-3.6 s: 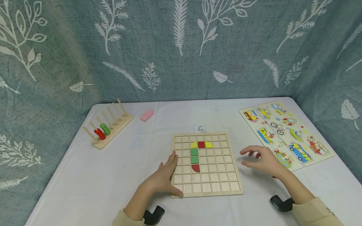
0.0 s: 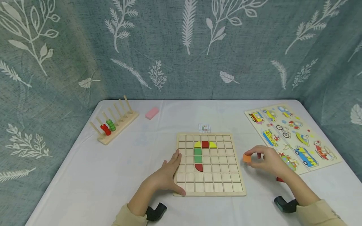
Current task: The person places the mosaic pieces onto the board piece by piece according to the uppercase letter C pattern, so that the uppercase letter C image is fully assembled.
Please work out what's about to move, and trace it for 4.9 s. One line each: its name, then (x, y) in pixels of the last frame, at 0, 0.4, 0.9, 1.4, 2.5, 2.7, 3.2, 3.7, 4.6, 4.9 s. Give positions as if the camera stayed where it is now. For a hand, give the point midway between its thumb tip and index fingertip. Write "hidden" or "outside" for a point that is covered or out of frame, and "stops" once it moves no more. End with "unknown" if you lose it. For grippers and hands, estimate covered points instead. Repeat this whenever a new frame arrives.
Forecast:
orange square mosaic piece: (247, 159) (240, 160) (228, 162) (218, 164) (208, 166) stops
right hand: (237, 158) (230, 159) (219, 162) (209, 164) (198, 165) (198, 166) (198, 167) (198, 166) (201, 164) (205, 162)

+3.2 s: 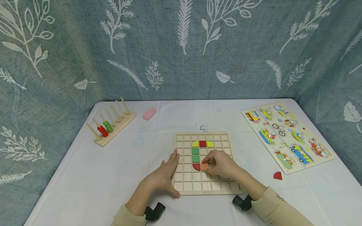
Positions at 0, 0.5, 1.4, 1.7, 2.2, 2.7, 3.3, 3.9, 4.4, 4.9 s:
right hand: (196, 166) (196, 166) (199, 163) (203, 161) (215, 159) (230, 157) (244, 160) (259, 164) (264, 172) (266, 173)

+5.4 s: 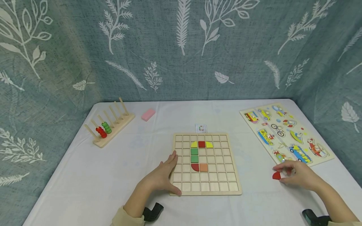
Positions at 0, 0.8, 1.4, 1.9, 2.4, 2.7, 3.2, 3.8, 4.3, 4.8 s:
red quarter-circle mosaic piece: (277, 176) (271, 173) (261, 169) (248, 168) (236, 167) (231, 168) (224, 168) (219, 167) stops
right hand: (265, 174) (260, 172) (251, 169) (239, 167) (227, 167) (221, 168) (213, 168) (207, 168) stops

